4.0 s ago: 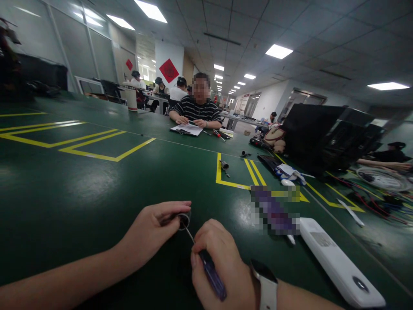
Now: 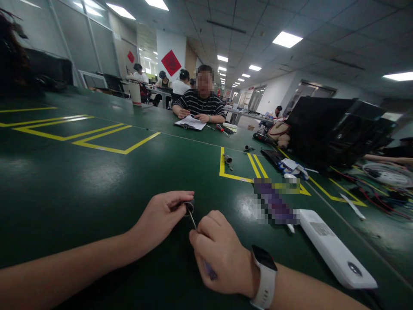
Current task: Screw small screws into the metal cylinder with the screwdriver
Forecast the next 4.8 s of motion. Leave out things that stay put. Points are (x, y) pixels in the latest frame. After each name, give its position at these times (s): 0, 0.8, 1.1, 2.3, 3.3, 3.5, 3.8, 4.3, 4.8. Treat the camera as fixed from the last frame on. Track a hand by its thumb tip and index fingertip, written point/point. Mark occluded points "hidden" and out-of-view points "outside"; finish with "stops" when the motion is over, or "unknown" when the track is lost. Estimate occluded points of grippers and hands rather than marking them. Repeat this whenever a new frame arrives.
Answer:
small metal cylinder: (188, 208) (189, 207) (189, 206) (182, 184) stops
purple-handled screwdriver: (203, 248) (205, 247) (205, 244) (221, 218) (206, 199) (207, 200) (200, 190) (198, 191) (197, 192)
left hand: (187, 205)/(196, 198) (188, 204)/(196, 197) (189, 204)/(195, 195) (186, 195)/(191, 178) (194, 187)/(186, 187) (194, 187)/(185, 187) (193, 186)/(185, 187) (192, 185)/(184, 187) (190, 184)/(185, 188)
right hand: (199, 251)/(191, 249) (199, 243)/(192, 246) (199, 240)/(193, 247) (210, 216)/(208, 219) (199, 200)/(195, 199) (199, 201)/(195, 199) (205, 196)/(200, 193) (206, 189)/(197, 194) (203, 193)/(196, 196)

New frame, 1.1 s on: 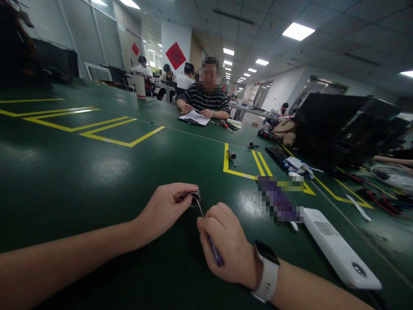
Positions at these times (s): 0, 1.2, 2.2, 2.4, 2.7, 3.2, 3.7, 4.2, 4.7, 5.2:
small metal cylinder: (194, 199) (187, 177) (187, 177) (188, 178) (186, 177) (186, 177) (187, 179) (187, 179) (187, 182) (190, 187)
purple-handled screwdriver: (210, 237) (227, 212) (212, 193) (213, 194) (206, 184) (204, 185) (202, 186) (204, 184) (205, 186) (207, 191)
left hand: (194, 198)/(200, 189) (192, 188)/(196, 172) (199, 181)/(190, 181) (198, 181)/(190, 181) (198, 180)/(189, 181) (197, 179)/(189, 181) (195, 178)/(189, 182) (197, 179)/(190, 182) (196, 184)/(191, 185) (191, 186)/(192, 189)
right hand: (205, 233)/(198, 239) (216, 210)/(214, 213) (205, 194)/(201, 192) (204, 194)/(200, 193) (210, 190)/(206, 187) (211, 183)/(203, 187) (208, 187)/(201, 190) (212, 185)/(205, 187) (213, 186)/(207, 189) (216, 190)/(210, 194)

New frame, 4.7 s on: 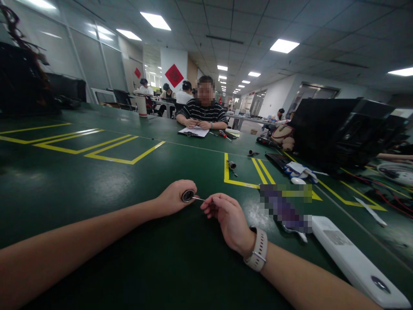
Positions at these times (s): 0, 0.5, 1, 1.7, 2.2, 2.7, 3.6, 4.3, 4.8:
purple-handled screwdriver: (205, 201) (208, 205) (207, 202) (213, 208) (205, 197) (207, 198) stops
right hand: (213, 200)/(207, 203) (216, 203)/(210, 208) (213, 200)/(207, 208) (206, 205)/(199, 213) (213, 197)/(208, 200) (214, 198)/(208, 202) (216, 197)/(210, 200) (216, 199)/(210, 202) (213, 200)/(207, 205)

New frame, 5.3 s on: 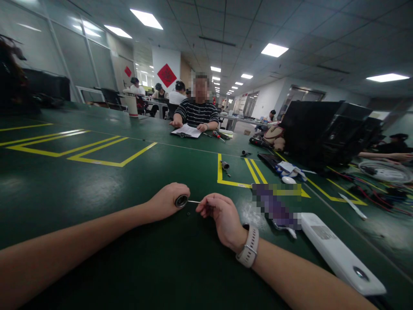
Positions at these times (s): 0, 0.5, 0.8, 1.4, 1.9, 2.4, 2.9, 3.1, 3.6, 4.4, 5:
purple-handled screwdriver: (199, 202) (200, 204) (200, 204) (204, 205) (202, 205) (202, 205) (204, 208) (205, 211) (203, 212) (204, 209) (200, 203)
right hand: (208, 202)/(202, 206) (206, 201)/(199, 207) (208, 203)/(203, 207) (212, 203)/(207, 208) (209, 202)/(204, 209) (203, 201)/(194, 209) (198, 205)/(190, 210) (197, 207)/(189, 212) (194, 210)/(185, 214) (200, 206)/(193, 215) (206, 202)/(200, 209)

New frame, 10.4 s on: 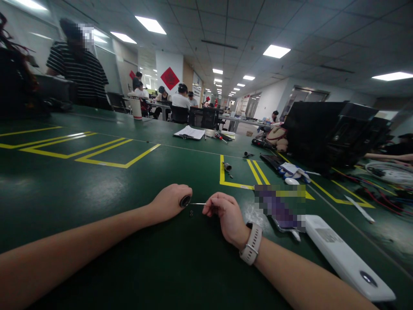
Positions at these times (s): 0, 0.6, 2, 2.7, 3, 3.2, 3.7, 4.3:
small metal cylinder: (185, 201) (185, 199) (171, 174) (171, 176) (184, 187) (185, 196) (188, 203) (193, 210)
purple-handled screwdriver: (205, 204) (208, 205) (190, 257) (228, 261) (235, 221) (240, 229) (239, 232) (245, 243)
tiny ring-shaped screw: hidden hidden hidden hidden (216, 260) (216, 260) (216, 260) (209, 232)
left hand: (185, 200)/(186, 204) (185, 200)/(186, 202) (179, 172)/(177, 174) (185, 173)/(185, 179) (186, 188)/(188, 179) (188, 201)/(191, 188) (190, 207)/(194, 193) (196, 214)/(199, 199)
right hand: (212, 201)/(208, 206) (213, 201)/(210, 208) (198, 287)/(186, 285) (223, 266)/(205, 254) (228, 218)/(223, 222) (233, 220)/(232, 232) (228, 228)/(229, 244) (235, 241)/(228, 247)

